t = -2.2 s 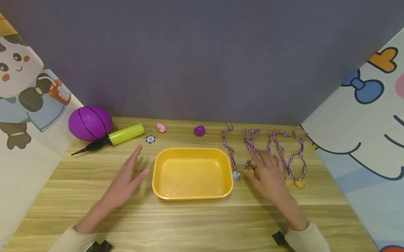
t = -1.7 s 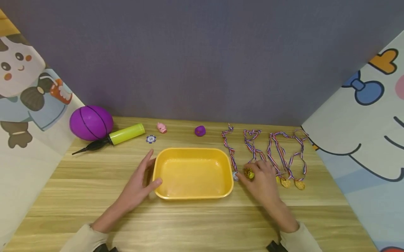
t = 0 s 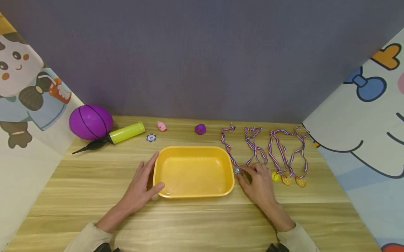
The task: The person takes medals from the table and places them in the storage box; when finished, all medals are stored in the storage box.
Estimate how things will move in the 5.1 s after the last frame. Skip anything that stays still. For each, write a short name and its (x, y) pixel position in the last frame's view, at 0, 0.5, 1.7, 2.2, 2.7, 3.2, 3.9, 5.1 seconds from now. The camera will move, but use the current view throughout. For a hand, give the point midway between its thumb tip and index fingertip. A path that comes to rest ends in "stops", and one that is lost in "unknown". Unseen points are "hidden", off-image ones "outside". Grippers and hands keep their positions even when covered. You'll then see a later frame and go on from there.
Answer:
silver medal with striped ribbon: (237, 171) (237, 169) (244, 157) (252, 142) (259, 129) (266, 120) (250, 120) (188, 165)
right hand: (242, 173) (241, 174) (247, 159) (256, 144) (265, 130) (271, 121) (254, 121) (189, 167)

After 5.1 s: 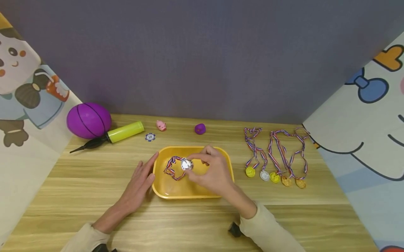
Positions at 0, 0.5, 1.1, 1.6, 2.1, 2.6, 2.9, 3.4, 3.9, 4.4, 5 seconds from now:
silver medal with striped ribbon: (187, 165) (177, 179) (172, 184) stops
right hand: (188, 167) (177, 183) (171, 187) (172, 182) (179, 175) (201, 168) (216, 166) (244, 164) (258, 169) (259, 173) (253, 174)

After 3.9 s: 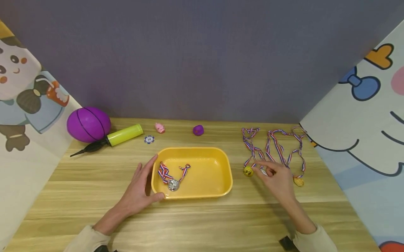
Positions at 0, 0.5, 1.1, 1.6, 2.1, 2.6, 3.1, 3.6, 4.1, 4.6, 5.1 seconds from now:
gold medal with striped ribbon: (248, 171) (248, 171) (248, 171) (248, 170) (251, 168) (258, 156) (260, 146) (259, 138) (255, 127) (227, 142) (203, 164)
right hand: (256, 168) (257, 172) (251, 173) (251, 172) (254, 169) (259, 156) (262, 145) (262, 137) (257, 127) (228, 143) (202, 165)

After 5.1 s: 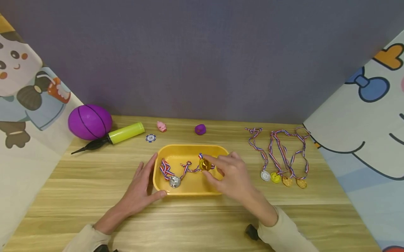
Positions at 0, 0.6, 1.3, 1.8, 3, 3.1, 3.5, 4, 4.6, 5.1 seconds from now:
gold medal with striped ribbon: (205, 165) (192, 175) (189, 179) stops
right hand: (205, 166) (192, 176) (188, 180) (190, 179) (229, 172) (232, 171) (244, 171) (259, 172) (270, 174) (267, 179)

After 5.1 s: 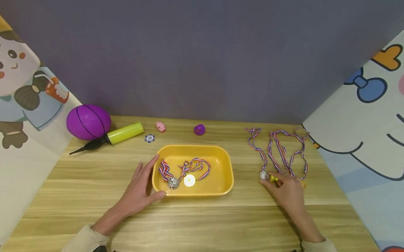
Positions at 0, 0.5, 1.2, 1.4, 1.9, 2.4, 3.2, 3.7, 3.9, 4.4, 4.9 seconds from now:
silver medal with striped ribbon: (264, 176) (263, 175) (268, 168) (270, 164) (270, 161) (266, 160) (260, 158) (254, 152) (252, 149) (249, 142) (244, 133)
right hand: (266, 180) (266, 178) (273, 170) (274, 167) (275, 163) (270, 162) (263, 160) (257, 155) (255, 152) (252, 145) (246, 134)

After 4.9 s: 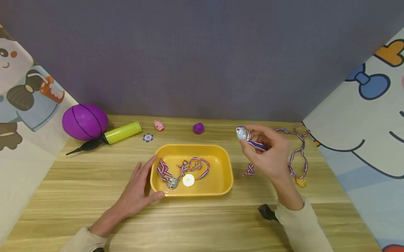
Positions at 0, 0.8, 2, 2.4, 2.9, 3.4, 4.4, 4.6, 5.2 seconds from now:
silver medal with striped ribbon: (243, 134) (208, 135) (204, 164) (204, 167) (204, 174) (202, 176) stops
right hand: (246, 134) (209, 135) (204, 166) (204, 170) (203, 178) (203, 178) (229, 167) (235, 167) (254, 169)

